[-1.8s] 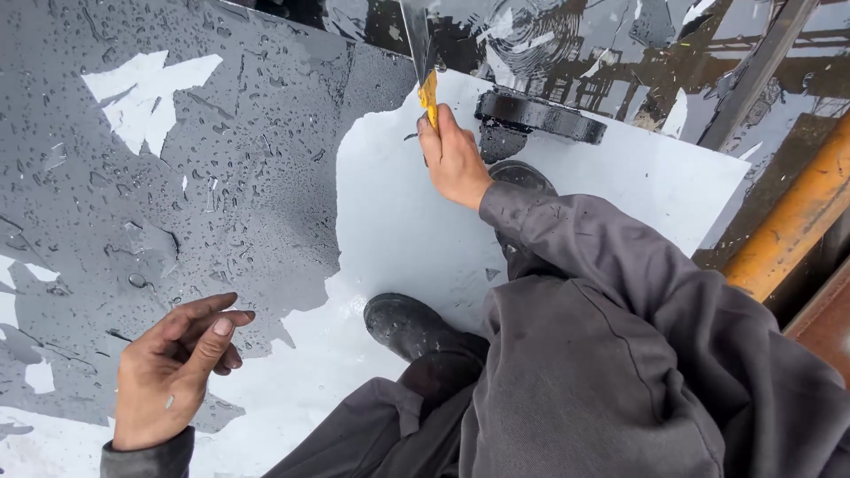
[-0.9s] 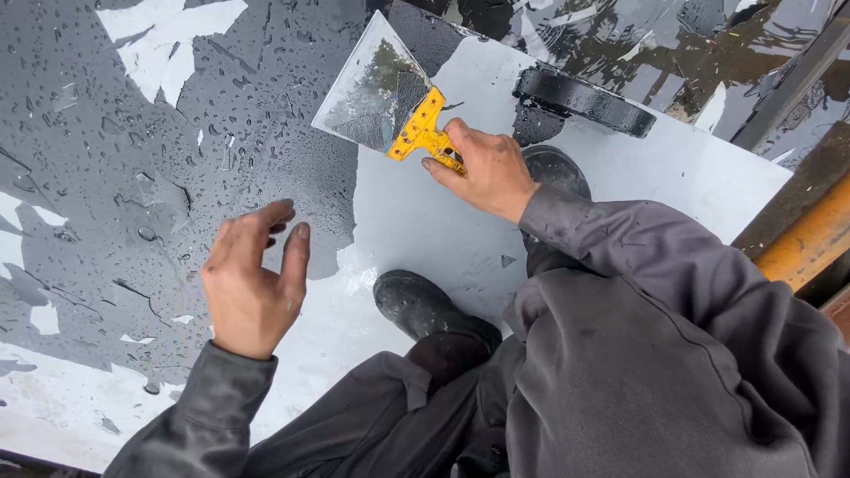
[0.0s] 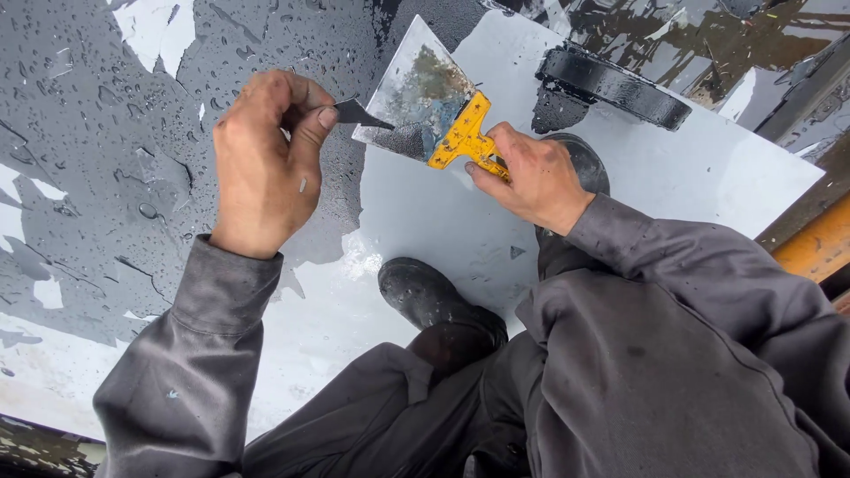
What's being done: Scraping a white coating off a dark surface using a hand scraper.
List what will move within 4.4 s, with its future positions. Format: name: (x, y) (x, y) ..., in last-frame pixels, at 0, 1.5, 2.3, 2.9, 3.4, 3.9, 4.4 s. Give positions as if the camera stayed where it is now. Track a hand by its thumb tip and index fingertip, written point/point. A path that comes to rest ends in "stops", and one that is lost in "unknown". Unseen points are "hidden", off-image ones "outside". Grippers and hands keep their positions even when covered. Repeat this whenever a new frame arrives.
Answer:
yellow-handled metal scraper: (454, 126) (510, 64) (488, 99) (487, 58) (493, 94) (489, 71) (462, 132)
left hand: (324, 109)/(320, 110) (292, 222)/(294, 193) (471, 79)/(467, 89) (461, 40)/(455, 49) (465, 78)/(463, 81) (461, 51)/(460, 55) (436, 116)/(437, 118)
right hand: (469, 167)/(497, 150) (496, 118)/(509, 125) (491, 131)/(481, 144) (488, 84)/(478, 99) (493, 117)/(488, 133) (488, 90)/(487, 106) (465, 160)/(459, 177)

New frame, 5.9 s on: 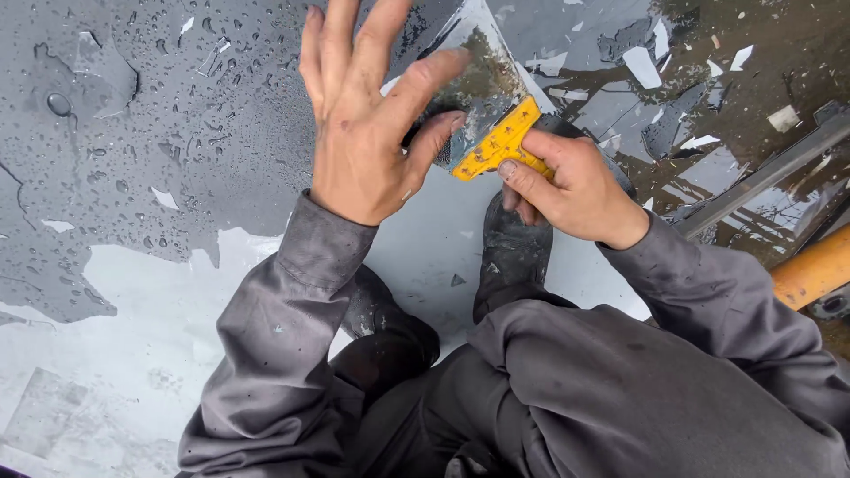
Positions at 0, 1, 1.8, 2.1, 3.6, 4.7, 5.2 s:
yellow-handled metal scraper: (494, 133) (460, 146) (476, 137) (475, 136) (487, 135) (488, 134) (496, 135)
dark triangular coating flake: hidden hidden hidden hidden hidden (409, 130) (421, 115)
left hand: (447, 106)/(421, 35) (437, 153)/(428, 134) (449, 145)/(455, 112) (450, 144)/(459, 109) (446, 131)/(434, 117) (444, 132)/(415, 109) (441, 114)/(433, 95)
right hand: (505, 168)/(499, 168) (484, 176)/(504, 159) (496, 176)/(507, 156) (494, 178)/(505, 157) (504, 175)/(520, 164) (498, 172)/(496, 172) (507, 176)/(498, 171)

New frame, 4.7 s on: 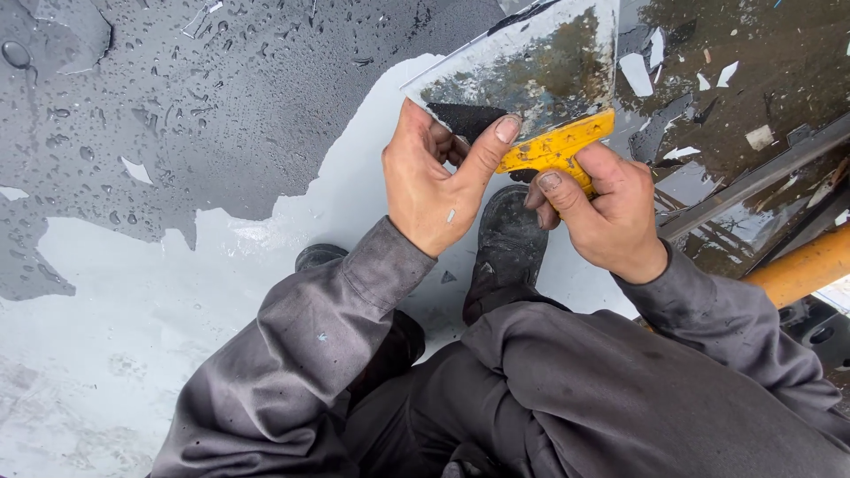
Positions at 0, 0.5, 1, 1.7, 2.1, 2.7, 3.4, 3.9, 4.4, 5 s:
yellow-handled metal scraper: (547, 134) (554, 137) (551, 146) (559, 130) (552, 137) (571, 139) (510, 191) (477, 168) (491, 166) (482, 168)
dark triangular coating flake: (465, 119) (479, 104) (482, 103) (490, 94) (483, 108) (501, 103) (457, 168) (420, 196) hidden hidden
left hand: (508, 127)/(473, 95) (505, 106)/(493, 82) (497, 103)/(486, 94) (499, 121)/(423, 19) (462, 111)/(432, 40) (479, 117)/(459, 93) (426, 151)/(427, 162) (399, 182)/(397, 197) (430, 21)/(437, 27) (439, 168)/(446, 180)
right hand: (547, 176)/(541, 175) (555, 182)/(541, 174) (541, 183)/(540, 181) (552, 170)/(553, 168) (550, 183)/(554, 178) (556, 176)/(555, 171) (511, 219)/(512, 214) (480, 202)/(483, 203) (498, 191)/(484, 198) (490, 199)/(479, 202)

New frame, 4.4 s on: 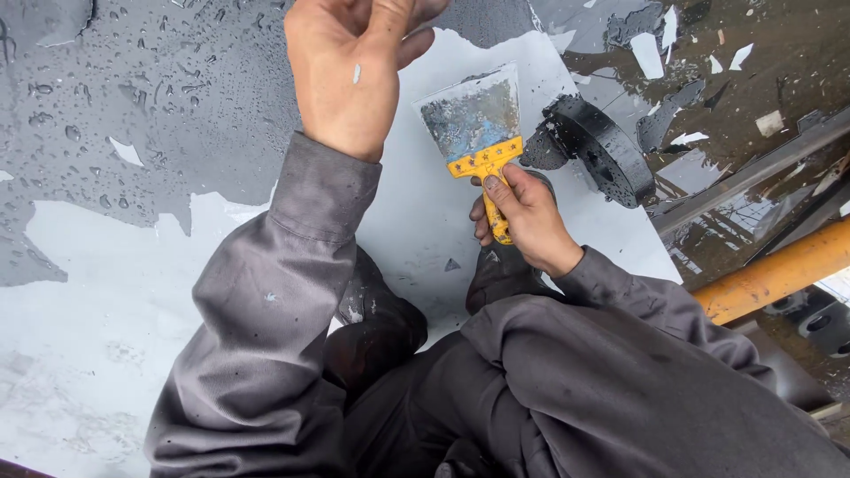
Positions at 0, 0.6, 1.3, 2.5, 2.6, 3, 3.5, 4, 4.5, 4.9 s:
yellow-handled metal scraper: (483, 151) (475, 153) (515, 125) (398, 188) (404, 188) (386, 164) (249, 54) (422, 167) (407, 111) outside
left hand: outside (431, 153)/(439, 166) (146, 190)/(182, 197) (372, 191)/(394, 190) (386, 188)/(407, 189) (372, 162)/(387, 170) (229, 46)/(256, 49) (406, 178)/(428, 179) (401, 110)/(418, 124) outside/(294, 16)
right hand: (491, 177)/(476, 184) (482, 185)/(471, 188) (519, 154)/(536, 168) (400, 202)/(399, 211) (405, 206)/(404, 215) (386, 180)/(387, 191) (249, 50)/(258, 72) (431, 181)/(424, 195) (411, 121)/(411, 141) outside/(292, 19)

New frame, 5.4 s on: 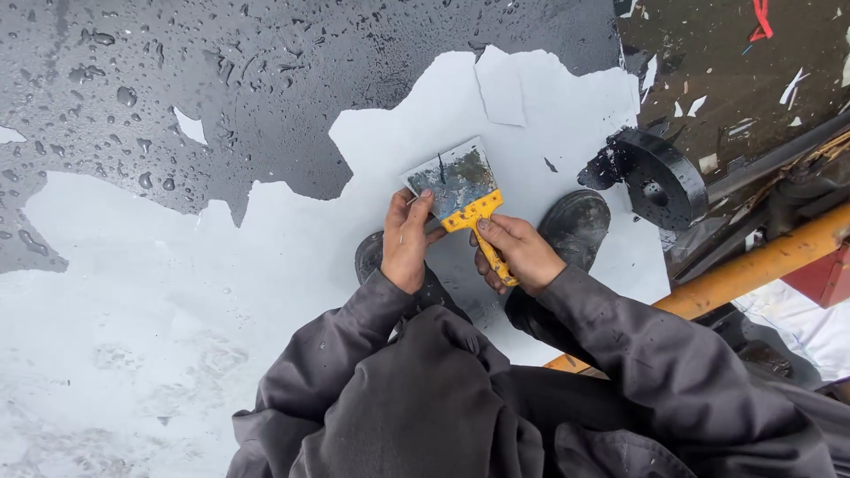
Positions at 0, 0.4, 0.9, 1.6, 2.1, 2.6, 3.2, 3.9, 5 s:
yellow-handled metal scraper: (467, 204) (501, 178) (494, 107) (496, 172) (398, 200) (319, 164) (360, 219) (384, 243) (358, 251)
left hand: (418, 197)/(424, 193) (426, 212)/(438, 204) (431, 195)/(446, 190) (411, 213)/(424, 203) (319, 262)/(331, 249) (286, 285)/(298, 273) (274, 274)/(282, 260) (335, 255)/(348, 253) (336, 243)/(346, 239)
right hand: (484, 219)/(477, 240) (513, 194)/(500, 213) (496, 127)/(483, 148) (507, 191)/(500, 208) (409, 219)/(417, 234) (337, 183)/(350, 200) (365, 233)/(372, 246) (389, 263)/(395, 278) (361, 267)/(361, 283)

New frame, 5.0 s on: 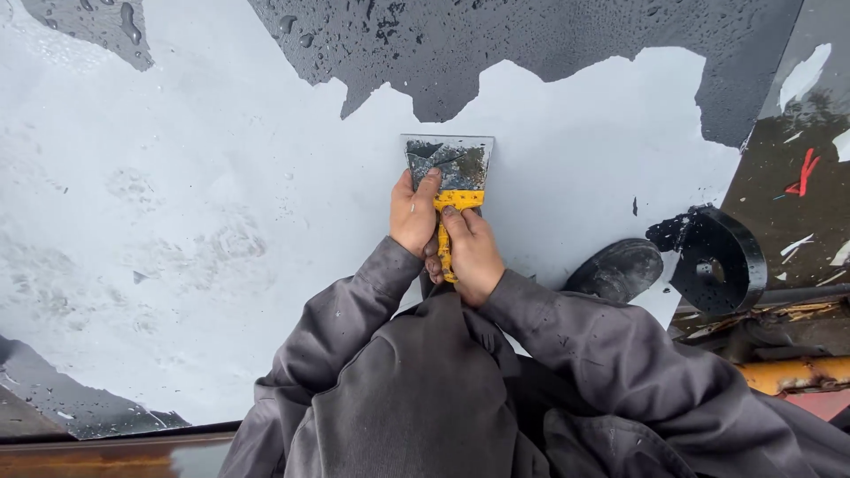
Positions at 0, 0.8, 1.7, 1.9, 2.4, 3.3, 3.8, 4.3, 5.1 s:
yellow-handled metal scraper: (450, 193) (453, 190) (455, 134) (456, 62) (401, 217) (369, 125) (378, 34) (342, 178) (344, 186)
left hand: (434, 174)/(440, 176) (436, 173)/(442, 170) (437, 101)/(441, 103) (434, 34)/(438, 44) (388, 217)/(412, 217) (355, 102)/(378, 104) (364, 12)/(393, 21) (334, 175)/(373, 173) (334, 175)/(368, 182)
right hand: (449, 209)/(438, 225) (458, 200)/(441, 217) (452, 152)/(442, 170) (457, 78)/(439, 104) (405, 231)/(391, 240) (361, 141)/(357, 158) (386, 72)/(375, 97) (368, 216)/(368, 227) (444, 208)/(430, 209)

